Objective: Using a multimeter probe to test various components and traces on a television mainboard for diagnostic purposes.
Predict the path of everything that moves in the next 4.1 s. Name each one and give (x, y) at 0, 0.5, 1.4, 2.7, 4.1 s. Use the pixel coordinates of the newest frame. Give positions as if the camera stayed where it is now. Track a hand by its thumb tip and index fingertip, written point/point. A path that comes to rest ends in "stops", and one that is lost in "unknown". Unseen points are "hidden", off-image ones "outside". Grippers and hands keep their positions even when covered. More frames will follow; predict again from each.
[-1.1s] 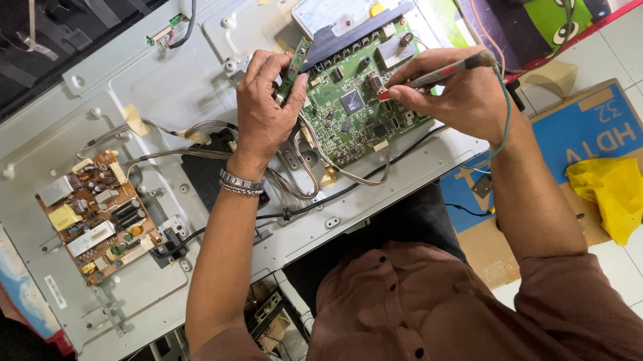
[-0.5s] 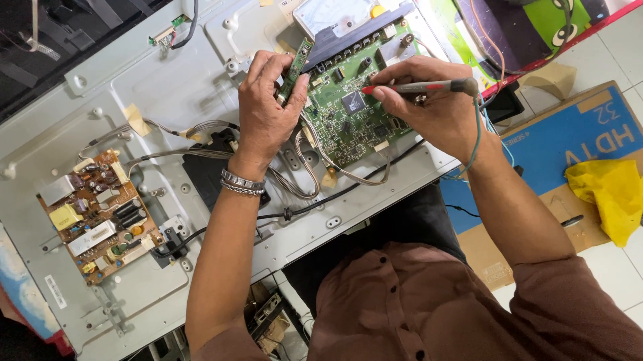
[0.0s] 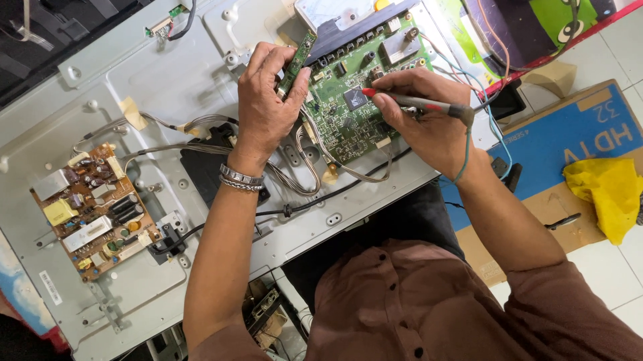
red and gray multimeter probe: (420, 103) (404, 120) (400, 118) (398, 131) (400, 128)
right hand: (377, 103)/(377, 84) (362, 113)/(360, 101) (358, 113)/(356, 103) (357, 127)/(353, 114) (358, 121)/(355, 114)

